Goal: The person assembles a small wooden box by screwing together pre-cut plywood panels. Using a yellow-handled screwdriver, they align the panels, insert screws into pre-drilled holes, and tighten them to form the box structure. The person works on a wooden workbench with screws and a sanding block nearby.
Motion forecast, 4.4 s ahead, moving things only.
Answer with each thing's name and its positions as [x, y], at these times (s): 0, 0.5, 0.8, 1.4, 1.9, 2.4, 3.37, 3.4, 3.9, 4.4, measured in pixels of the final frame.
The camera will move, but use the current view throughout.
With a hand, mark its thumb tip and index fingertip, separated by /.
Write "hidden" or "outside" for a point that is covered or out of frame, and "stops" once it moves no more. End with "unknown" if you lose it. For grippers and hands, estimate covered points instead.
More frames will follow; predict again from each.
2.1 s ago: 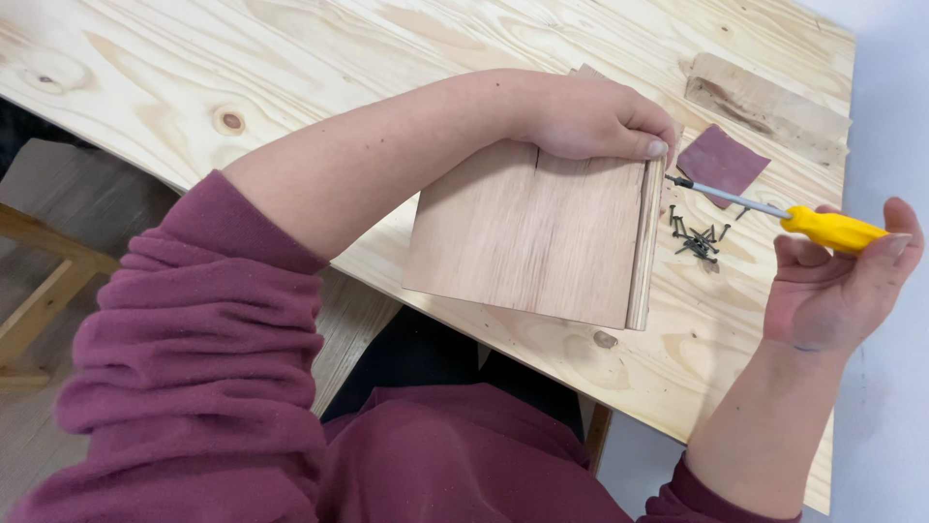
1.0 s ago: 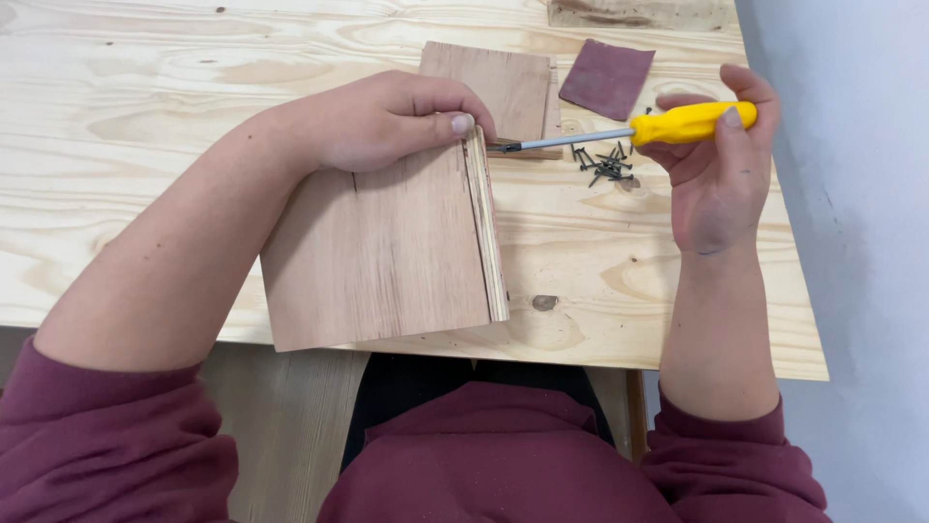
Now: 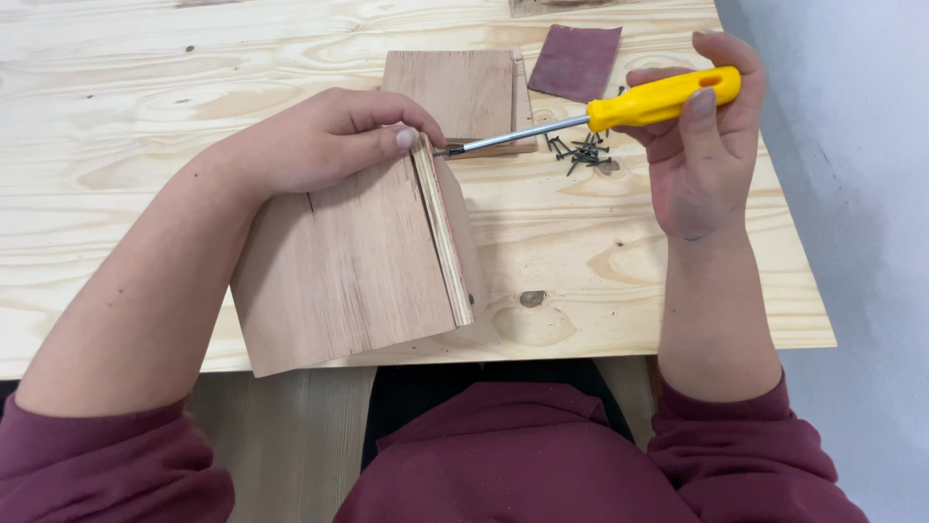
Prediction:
yellow-handled screwdriver: [595, 116] [599, 113] [593, 114] [601, 113] [593, 114] [636, 139] [602, 186] [603, 187] [595, 172] [588, 161]
L-shaped plywood assembly: [356, 259] [361, 260] [358, 257] [354, 266] [357, 269] [351, 264] [333, 278] [333, 279] [337, 274] [340, 278]
black screw: [441, 153] [449, 150] [445, 147] [461, 149] [472, 146] [479, 143] [465, 171] stops
left hand: [413, 135]/[441, 146] [422, 136]/[446, 147] [415, 133]/[442, 142] [419, 140]/[447, 142] [413, 144]/[441, 147] [410, 143]/[440, 153] [410, 159]/[441, 167] [411, 160]/[440, 168] [412, 156]/[445, 158] [413, 159]/[449, 161]
right hand: [696, 90]/[697, 52] [736, 78]/[735, 26] [707, 94]/[695, 57] [712, 86]/[699, 49] [688, 75]/[669, 89] [689, 154]/[719, 106] [628, 210]/[647, 190] [627, 223]/[645, 210] [612, 215]/[637, 162] [586, 170]/[622, 152]

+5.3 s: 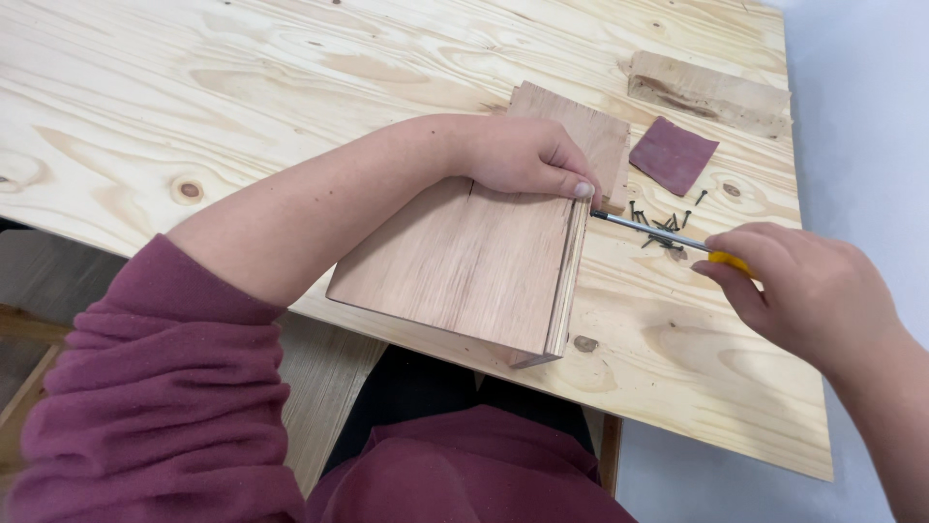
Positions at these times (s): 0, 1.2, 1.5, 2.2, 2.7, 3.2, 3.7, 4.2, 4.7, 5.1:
yellow-handled screwdriver: [708, 250] [696, 239] [672, 229] [698, 265] [709, 303] [667, 292] [684, 277] [668, 269] [749, 278] [673, 454]
L-shaped plywood assembly: [466, 267] [470, 259] [477, 258] [495, 247] [576, 223] [562, 221] [570, 221] [566, 218] [571, 191] [571, 191]
plywood panel: [575, 131] [575, 131] [575, 131] [575, 131] [575, 131] [575, 131] [577, 131] [574, 114] [416, 70] [564, 409]
left hand: [587, 192]/[599, 205] [586, 188]/[594, 206] [590, 190]/[596, 206] [563, 158]/[576, 181] [520, 203]/[518, 223] [470, 133]/[496, 140] [537, 141]/[524, 88] [556, 105]/[524, 100] [348, 148]/[315, 98] [477, 402]/[469, 378]
right hand: [703, 251]/[719, 237] [691, 270]/[700, 257] [691, 221]/[687, 219] [678, 281]/[666, 260] [665, 282]/[677, 277] [642, 272]/[656, 296] [646, 271]/[658, 285] [640, 261]/[652, 277] [704, 249]/[738, 216] [602, 435]/[590, 407]

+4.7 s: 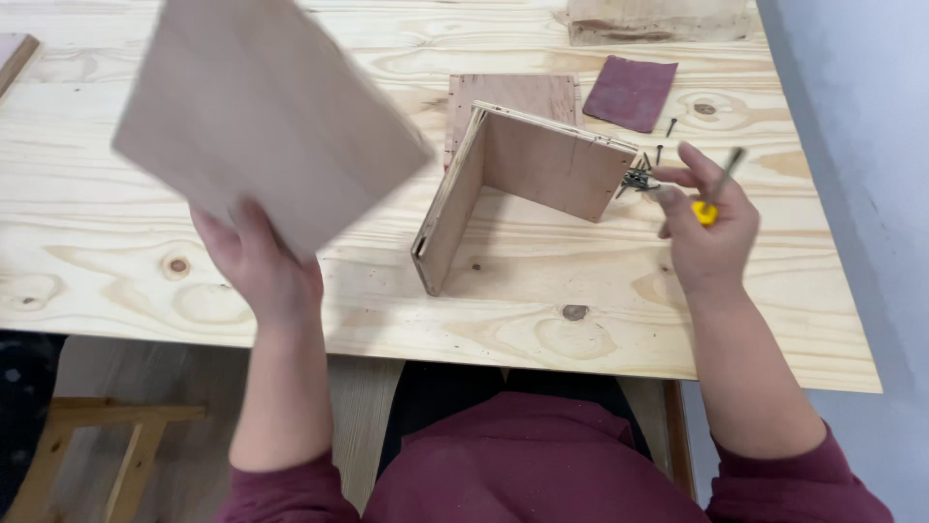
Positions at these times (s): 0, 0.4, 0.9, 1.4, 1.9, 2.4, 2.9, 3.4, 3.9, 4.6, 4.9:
yellow-handled screwdriver: [707, 208] [652, 412] [707, 306] [725, 308] [781, 329] [746, 339] [756, 339] [764, 337] [772, 337] [724, 326] [668, 317]
L-shaped plywood assembly: [501, 171] [501, 171] [498, 173] [494, 157] [502, 149] [508, 153] [506, 158] [505, 162] [505, 163] [487, 173] [485, 173]
plywood panel: [270, 116] [531, 391] [611, 311] [630, 299] [686, 292] [718, 281] [737, 288] [728, 290] [659, 288] [614, 288] [558, 293]
left hand: [246, 203]/[217, 163] [450, 403]/[446, 381] [411, 248]/[445, 214] [499, 286]/[473, 258] [502, 228]/[505, 226] [568, 252]/[522, 237] [553, 243]/[513, 243] [518, 235]/[493, 250] [481, 227]/[474, 244] [430, 196]/[401, 219] [543, 338]/[536, 264]
right hand: [654, 190]/[679, 147] [580, 407]/[566, 382] [674, 308]/[660, 274] [703, 306]/[689, 284] [746, 314]/[744, 272] [752, 312]/[715, 254] [776, 318]/[734, 267] [777, 325]/[734, 285] [719, 322]/[730, 339] [670, 315]/[684, 328] [617, 311]/[620, 300]

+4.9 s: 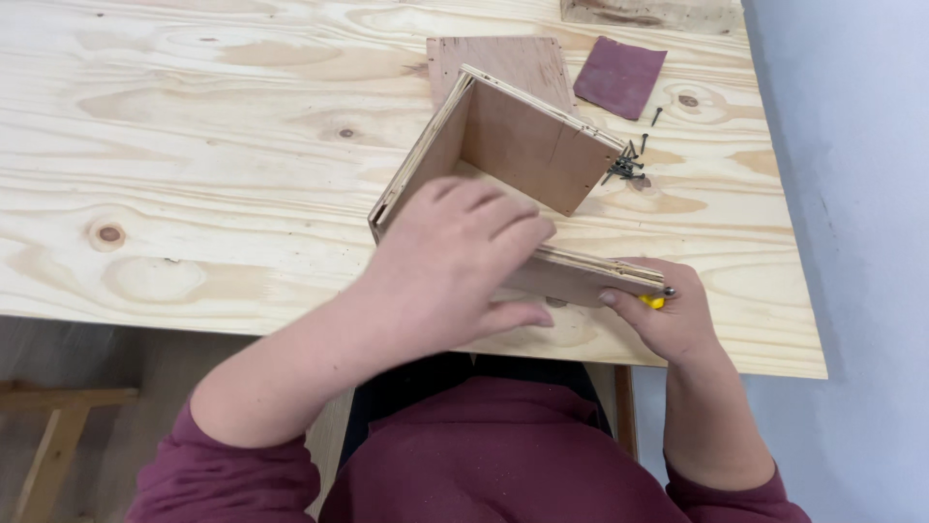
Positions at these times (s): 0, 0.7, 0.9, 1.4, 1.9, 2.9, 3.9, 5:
yellow-handled screwdriver: [656, 299] [765, 282] [684, 316] [682, 317] [693, 215] [610, 298] [582, 333] [578, 332]
L-shaped plywood assembly: [479, 142] [479, 142] [479, 142] [479, 142] [479, 142] [460, 156] [480, 152] [477, 147]
plywood panel: [559, 272] [555, 327] [567, 337] [553, 270] [505, 239] [451, 266] [436, 253] [432, 258]
left hand: [547, 318]/[543, 240] [512, 299]/[511, 276] [520, 300]/[524, 279] [440, 343]/[491, 190] [471, 289]/[452, 242] [396, 283]/[396, 242] [397, 257]/[400, 201] [509, 246]/[505, 226]
right hand: [606, 292]/[609, 281] [655, 268]/[641, 238] [605, 297]/[576, 266] [595, 304]/[620, 256] [625, 202]/[634, 160] [555, 293]/[558, 245] [530, 328]/[546, 263] [530, 326]/[536, 273]

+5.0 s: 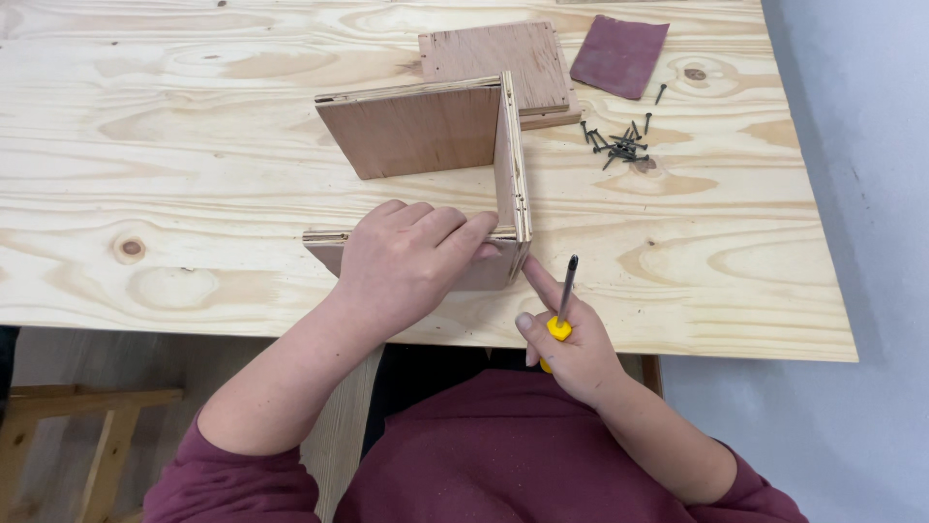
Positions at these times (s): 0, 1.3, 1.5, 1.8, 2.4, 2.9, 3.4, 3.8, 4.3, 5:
yellow-handled screwdriver: [560, 323] [563, 322] [598, 300] [654, 218] [650, 192] stops
L-shaped plywood assembly: [464, 141] [468, 139] [470, 135] [461, 133] [472, 129] [480, 125] [493, 127] [486, 127] [463, 136] [457, 138]
black screw: hidden hidden hidden hidden hidden [586, 208] [547, 233] [538, 240] stops
left hand: [490, 239]/[486, 219] [506, 244]/[527, 204] [511, 245]/[532, 216] [481, 227]/[529, 219] [486, 228]/[529, 223] [493, 224]/[532, 221] [509, 234]/[536, 216] [508, 234]/[532, 221] [512, 238]/[533, 221] [498, 239]/[529, 224]
right hand: [528, 318]/[534, 264] [524, 320]/[528, 259] [555, 309]/[568, 229] [634, 231]/[660, 202] [636, 146]/[634, 164] [593, 208]/[594, 205] [558, 234]/[555, 237] [545, 244]/[544, 241] [553, 251]/[545, 238] [611, 238]/[590, 194]

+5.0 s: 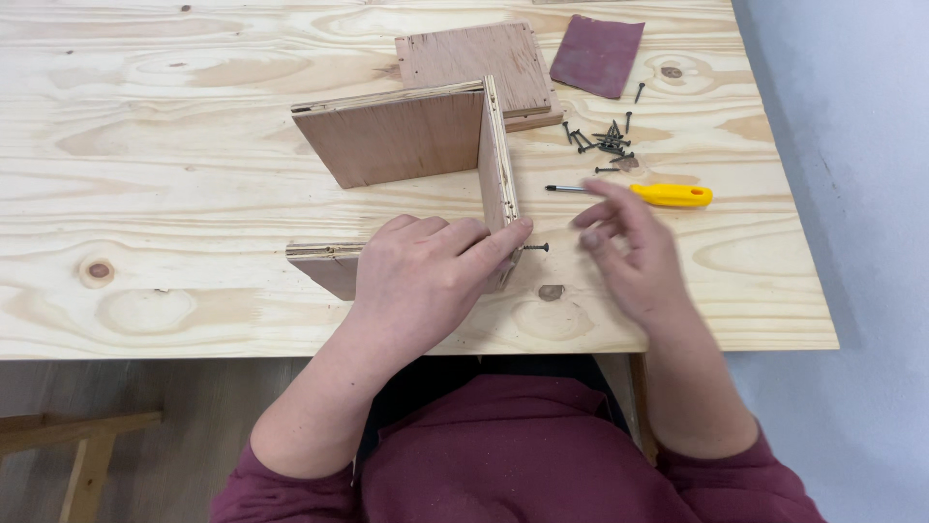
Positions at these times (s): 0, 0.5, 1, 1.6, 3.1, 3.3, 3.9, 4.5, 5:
yellow-handled screwdriver: [633, 193] [632, 202] [656, 261] [649, 251] [643, 239] [653, 234] [648, 239] [651, 241] [660, 245]
left hand: [489, 244]/[520, 227] [492, 237]/[514, 227] [486, 235]/[513, 224] [484, 241]/[514, 227] [486, 233]/[511, 224] [488, 233]/[512, 225] [461, 251]/[513, 218] [453, 249]/[512, 219] [464, 249]/[510, 220]
right hand: [603, 238]/[577, 193] [660, 222]/[659, 211] [679, 268]/[685, 249] [689, 261]/[678, 239] [725, 231]/[706, 227] [728, 229]/[722, 197] [738, 215]/[718, 230] [687, 267]/[697, 232] [701, 242]/[726, 228]

